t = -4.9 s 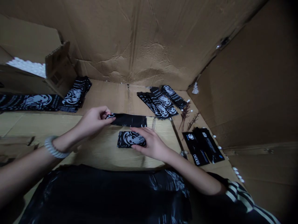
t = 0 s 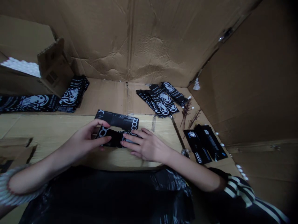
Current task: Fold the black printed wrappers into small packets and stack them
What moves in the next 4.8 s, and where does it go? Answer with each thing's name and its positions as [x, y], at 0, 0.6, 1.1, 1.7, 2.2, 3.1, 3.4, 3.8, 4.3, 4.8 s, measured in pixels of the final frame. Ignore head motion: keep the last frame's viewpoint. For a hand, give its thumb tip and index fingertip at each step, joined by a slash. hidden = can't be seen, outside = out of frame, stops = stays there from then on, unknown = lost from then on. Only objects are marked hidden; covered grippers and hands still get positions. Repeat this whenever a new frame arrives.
black printed wrapper: [115, 138] [129, 137] [133, 139] [132, 140] [132, 139] [130, 139] stops
black printed wrapper: [117, 119] [117, 119] [117, 119] [117, 119] [117, 119] [118, 119] [119, 118] [126, 119] [126, 121] [133, 119]
left hand: [116, 138]/[109, 128] [135, 151]/[133, 127] unknown
right hand: [130, 152]/[121, 144] [143, 143]/[137, 138] [141, 146]/[140, 127] [136, 148]/[130, 134] [136, 126]/[136, 119] [136, 126]/[139, 119] [137, 120]/[140, 114] [145, 119]/[147, 114] [143, 120]/[146, 115] [149, 122]/[152, 118]

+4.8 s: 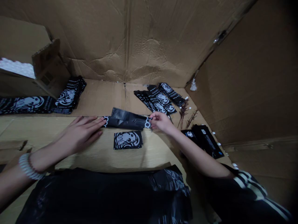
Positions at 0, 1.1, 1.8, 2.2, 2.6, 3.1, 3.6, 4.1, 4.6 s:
black printed wrapper: [131, 119] [168, 124] [149, 137] [150, 136] [147, 133] [128, 140] stops
black printed wrapper: [110, 123] [110, 123] [110, 123] [110, 123] [110, 123] [110, 123] [120, 123] [119, 124] [118, 125]
left hand: [100, 131]/[106, 122] [136, 144]/[140, 126] [134, 147]/[136, 125] [128, 145]/[136, 125] [129, 147]/[135, 126] [122, 149]/[125, 125] [115, 126]/[114, 120] [110, 127]/[104, 123] [107, 128]/[96, 125]
right hand: [147, 123]/[150, 119] [189, 128]/[190, 124] [163, 134]/[163, 130] [158, 133]/[155, 128] [161, 121]/[152, 124] [139, 147]/[132, 138] [138, 145]/[133, 132] [142, 141]/[139, 131] [148, 127]/[139, 121]

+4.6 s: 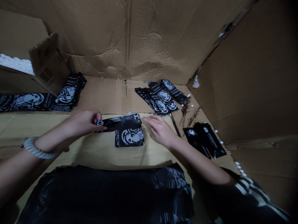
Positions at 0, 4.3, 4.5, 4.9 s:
black printed wrapper: [119, 123] [109, 139] [110, 139] [124, 137]
left hand: [108, 125]/[98, 123] [101, 136]/[105, 132] unknown
right hand: [150, 125]/[141, 119] [128, 146]/[117, 139] [127, 150]/[117, 141] [127, 151]/[122, 144]

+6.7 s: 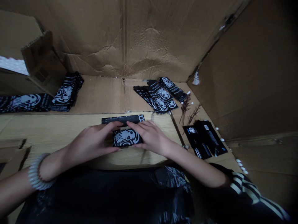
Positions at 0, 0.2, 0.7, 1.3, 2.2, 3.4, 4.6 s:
black printed wrapper: [127, 137] [127, 138] [125, 139] [125, 139] [128, 140] [121, 136] [124, 139]
black printed wrapper: [123, 119] [123, 119] [123, 119] [123, 119] [123, 120] [161, 124] [141, 135]
left hand: [120, 147]/[122, 126] [118, 150]/[122, 124] [118, 145]/[123, 125] [118, 147]/[124, 125] [127, 148]/[130, 127] [116, 143]/[118, 114] [130, 149]/[127, 141]
right hand: [132, 145]/[126, 123] [132, 148]/[124, 122] [133, 148]/[124, 123] [131, 149]/[125, 122] [140, 124]/[140, 117] [178, 121]/[183, 119] [140, 146]/[137, 130]

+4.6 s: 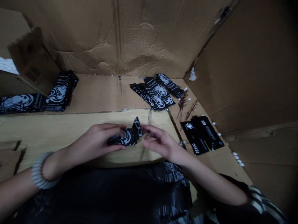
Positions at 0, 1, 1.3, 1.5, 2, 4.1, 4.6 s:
black printed wrapper: [136, 131] [121, 139] [120, 139] [121, 138] [121, 139] [122, 131] [123, 131]
stack of folded black packets: [123, 140] [121, 140] [120, 140] [120, 140] [121, 140] [122, 134] [122, 133]
left hand: [127, 146]/[125, 139] [113, 143]/[121, 140] [110, 145]/[120, 144] [109, 145]/[122, 141] [114, 148]/[121, 142] unknown
right hand: [137, 143]/[134, 127] [120, 144]/[117, 127] [121, 144]/[118, 128] [120, 145]/[117, 129] [120, 148]/[118, 129] [132, 132]/[137, 132] [125, 134]/[120, 133]

